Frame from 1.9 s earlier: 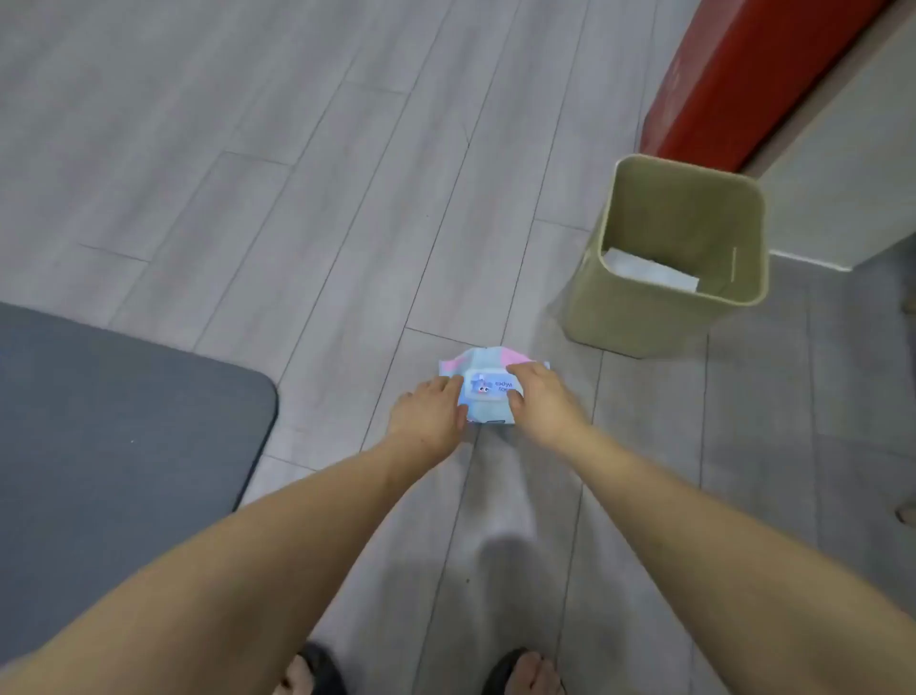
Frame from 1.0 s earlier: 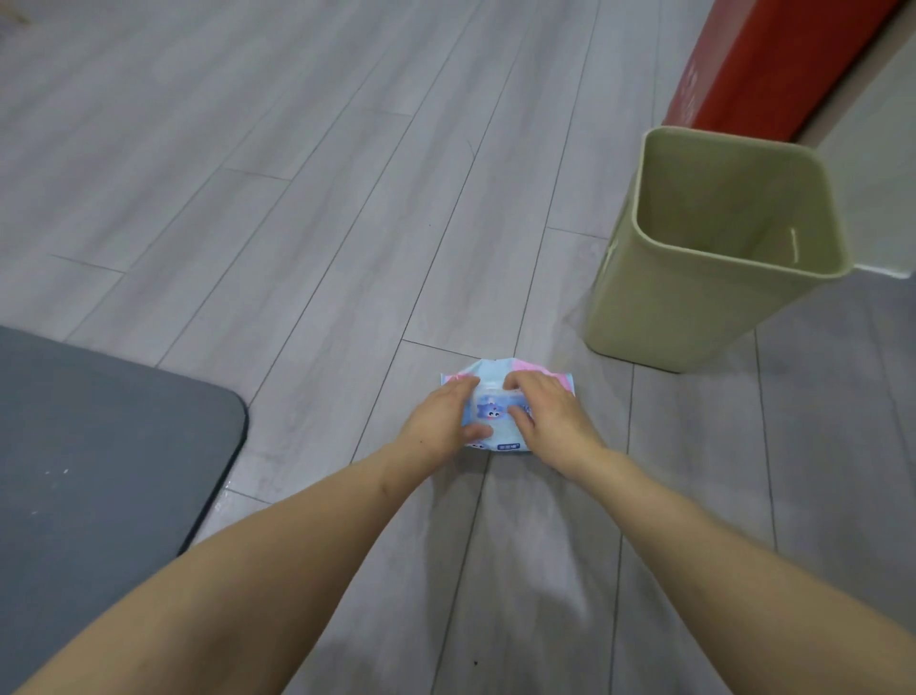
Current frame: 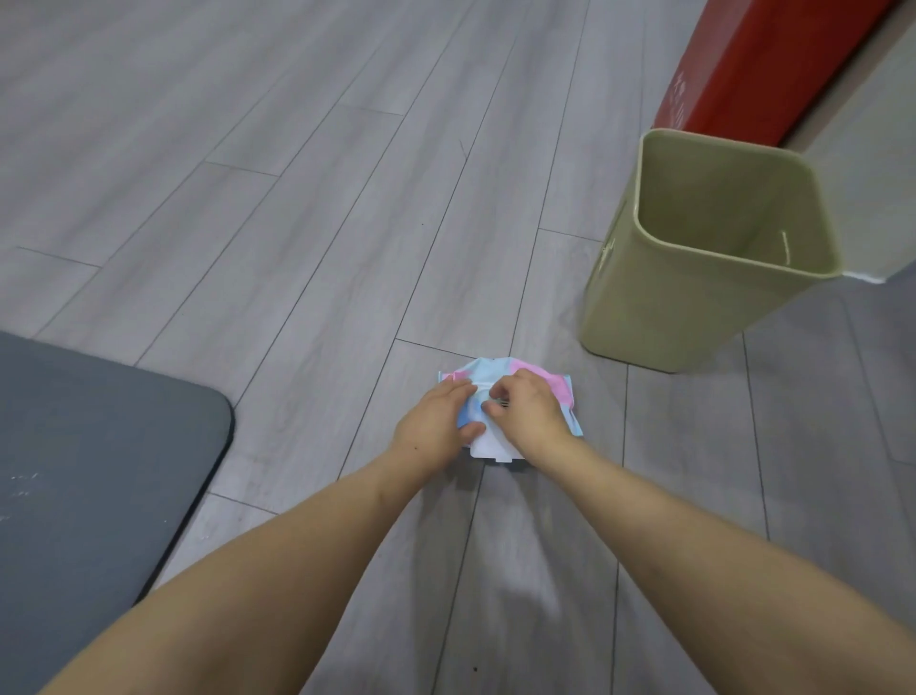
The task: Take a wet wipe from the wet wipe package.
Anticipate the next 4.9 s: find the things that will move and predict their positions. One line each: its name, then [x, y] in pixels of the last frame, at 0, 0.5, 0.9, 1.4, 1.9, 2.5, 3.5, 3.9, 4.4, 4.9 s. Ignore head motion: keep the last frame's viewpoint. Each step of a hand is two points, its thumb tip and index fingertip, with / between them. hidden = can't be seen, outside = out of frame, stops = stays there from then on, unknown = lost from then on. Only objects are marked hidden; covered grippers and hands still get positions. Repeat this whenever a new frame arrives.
white wet wipe: hidden hidden hidden hidden hidden hidden [510, 391] [516, 391] [520, 382] [541, 308]
left hand: [478, 420]/[470, 381] [478, 420]/[470, 382] [483, 401]/[479, 386] [493, 394]/[493, 403] [484, 397]/[487, 391] [484, 374]/[495, 373] [487, 356]/[494, 354] [507, 379]/[499, 385] [509, 356]/[510, 364] [516, 278]/[520, 294]
right hand: [491, 401]/[495, 398] [507, 404]/[511, 413] [541, 399]/[538, 405] [548, 400]/[544, 409] [549, 399]/[544, 410] [552, 394]/[548, 406] [553, 393]/[552, 404] [555, 393]/[554, 403] [561, 393]/[559, 403] [565, 394]/[563, 405]

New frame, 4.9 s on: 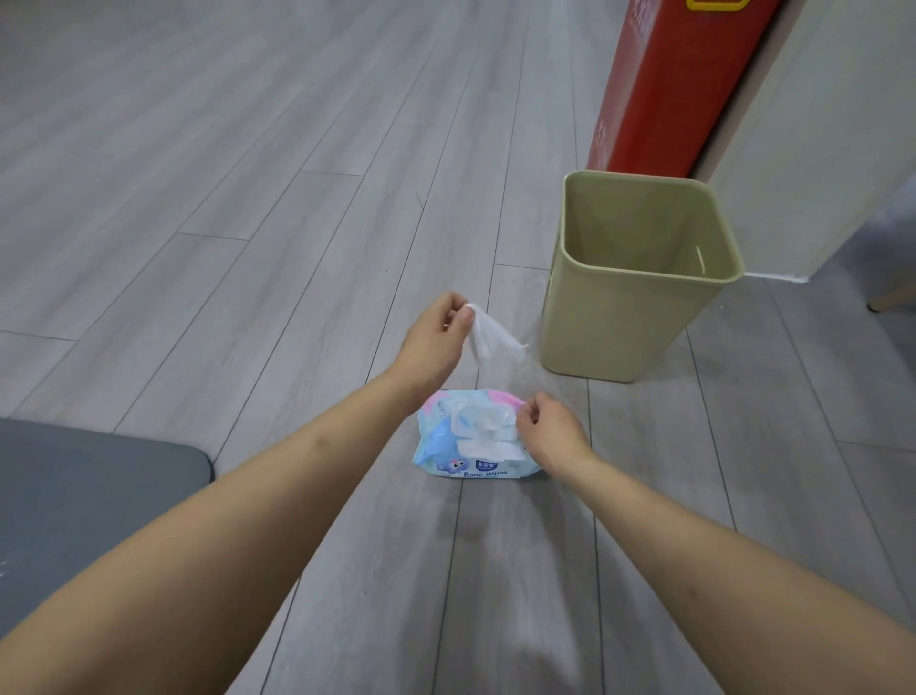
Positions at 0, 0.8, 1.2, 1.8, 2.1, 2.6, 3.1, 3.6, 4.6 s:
blue and pink wet wipe package: [481, 434] [483, 436] [486, 434] [487, 436] [486, 435] [479, 434] [469, 432] [468, 429] [464, 426]
white wet wipe: [490, 334] [452, 395] hidden hidden hidden hidden hidden [412, 420] [400, 393]
left hand: [464, 310]/[469, 323] [465, 399]/[473, 389] [480, 408]/[479, 418] [481, 406]/[477, 397] [483, 411]/[471, 400] [445, 400]/[442, 395] [421, 411]/[421, 405] [400, 404]/[398, 391] [376, 381]/[371, 354]
right hand: [529, 412]/[528, 422] [515, 404]/[513, 409] [516, 407]/[513, 401] [514, 407]/[514, 401] [512, 404]/[513, 399] [500, 411]/[501, 405] [485, 432]/[478, 424] [470, 473]/[474, 432] [454, 394]/[450, 389]

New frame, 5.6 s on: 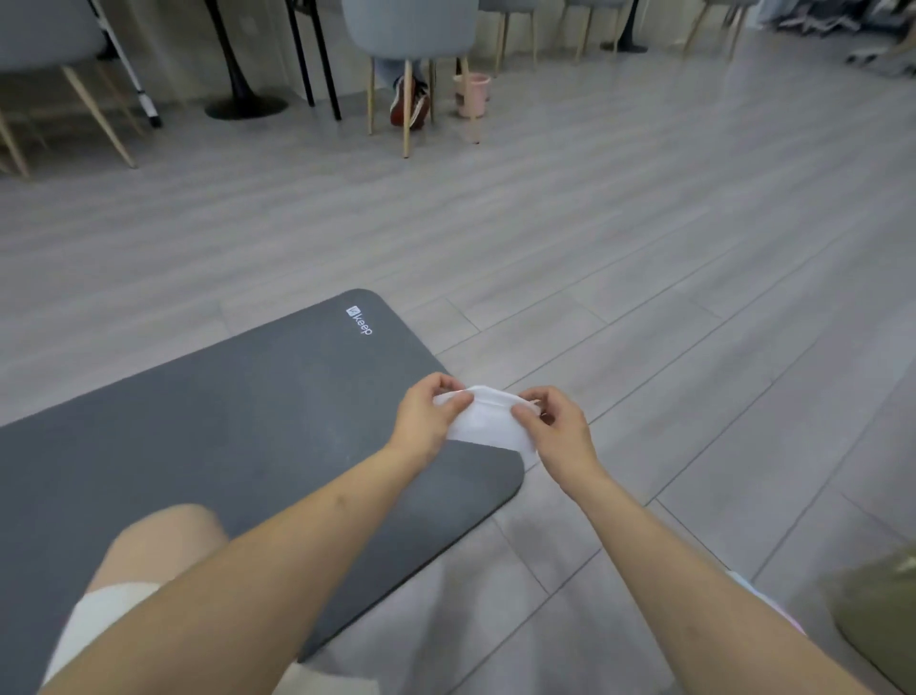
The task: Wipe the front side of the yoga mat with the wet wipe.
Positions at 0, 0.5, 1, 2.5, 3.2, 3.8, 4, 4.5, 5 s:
white wet wipe: [491, 418] [350, 365] [282, 347] [270, 346] [232, 358] [223, 355] [219, 355] [236, 345] [277, 369]
left hand: [467, 396]/[462, 399] [325, 333]/[321, 350] [291, 307]/[257, 332] [238, 348]/[244, 355] [223, 362]/[215, 359] [198, 357]/[206, 355] [192, 355]/[198, 354] [176, 352]/[169, 347] [235, 368]/[238, 363]
right hand: [516, 408]/[517, 405] [389, 339]/[395, 370] [308, 340]/[313, 327] [291, 312]/[290, 322] [252, 313]/[252, 326] [248, 307]/[245, 320] [246, 307]/[243, 319] [275, 304]/[271, 312] [315, 340]/[310, 346]

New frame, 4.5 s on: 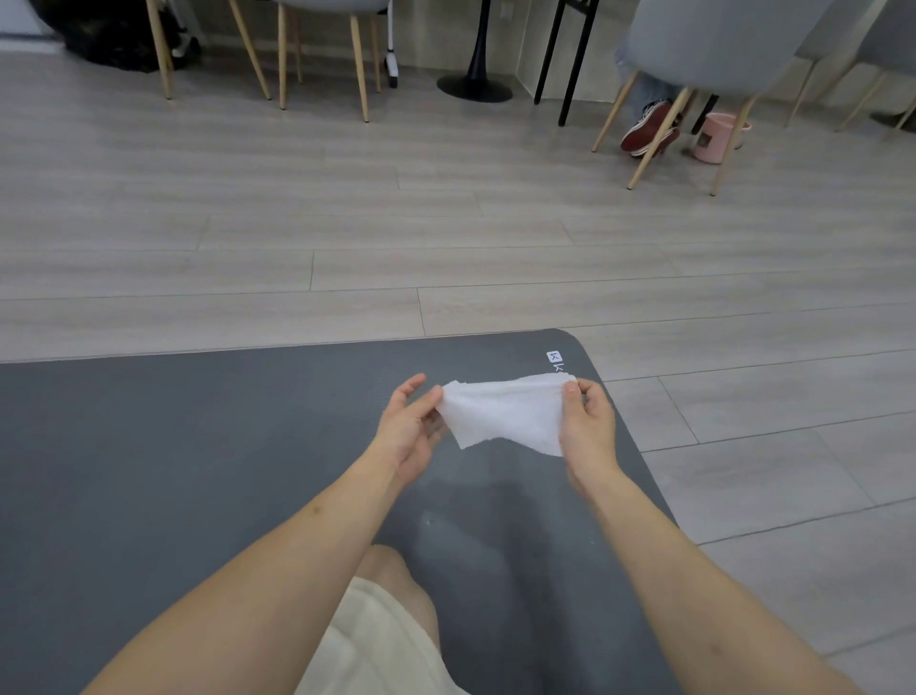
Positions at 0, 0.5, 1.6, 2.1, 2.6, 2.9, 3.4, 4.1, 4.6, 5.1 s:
white wet wipe: [508, 411] [496, 420] [508, 391] [508, 391] [542, 365] [487, 365] [566, 360] [567, 371] [554, 376] [474, 410]
left hand: [443, 394]/[432, 380] [452, 399]/[457, 395] [441, 366]/[444, 355] [441, 366]/[444, 354] [441, 365]/[444, 353] [436, 364]/[432, 346] [442, 363]/[434, 345] [425, 379]/[421, 360] stops
right hand: [572, 384]/[560, 388] [546, 403]/[538, 407] [489, 389]/[481, 370] [489, 395]/[481, 375] [521, 356]/[527, 341] [468, 355]/[469, 338] [548, 350]/[553, 337] [548, 360]/[555, 347] [542, 365]/[545, 352] [451, 414]/[444, 393]

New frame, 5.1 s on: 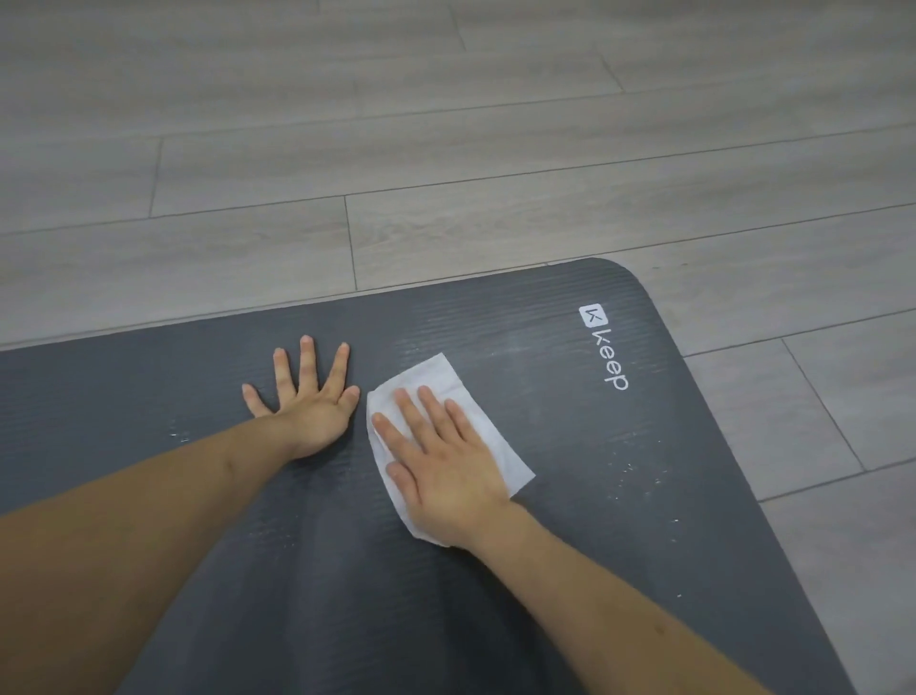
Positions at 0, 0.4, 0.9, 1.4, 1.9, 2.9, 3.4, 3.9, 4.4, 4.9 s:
white wet wipe: [442, 449] [449, 329] [455, 448] [465, 469] [482, 483] [482, 476] [421, 443] [504, 463] [671, 434] [668, 441]
right hand: [394, 464]/[382, 415] [416, 316]/[411, 281] [439, 513]/[414, 470] [485, 531]/[464, 506] [470, 600]/[463, 591] [444, 480]/[459, 426] [379, 454]/[375, 404] [470, 470]/[467, 417] [631, 421]/[637, 378] [635, 430]/[635, 385]

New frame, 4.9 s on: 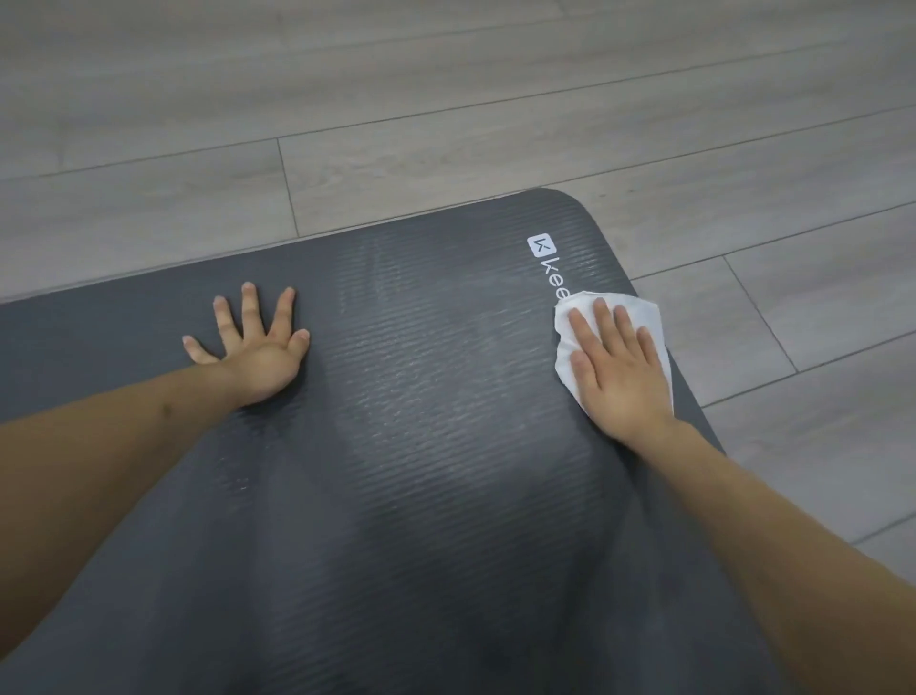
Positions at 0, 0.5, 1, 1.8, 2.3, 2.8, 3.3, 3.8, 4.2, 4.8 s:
white wet wipe: [614, 358] [476, 351] [380, 569] [576, 537] [464, 464] [627, 401] [448, 504] [657, 422] [366, 606] [682, 459]
left hand: [307, 331]/[293, 296] [308, 330]/[293, 293] [300, 339]/[291, 301] [378, 638]/[334, 535] [377, 617]/[332, 529] [382, 620]/[333, 542] [287, 683]/[264, 632] [354, 632]/[345, 578] outside/[201, 671] [404, 632]/[397, 576]
right hand: [583, 350]/[582, 309] [438, 366]/[426, 324] [354, 621]/[312, 577] [537, 543]/[524, 485] [424, 495]/[401, 442] [587, 401]/[587, 354] [419, 540]/[387, 493] [619, 420]/[614, 373] [333, 669]/[299, 608] [648, 461]/[638, 409]

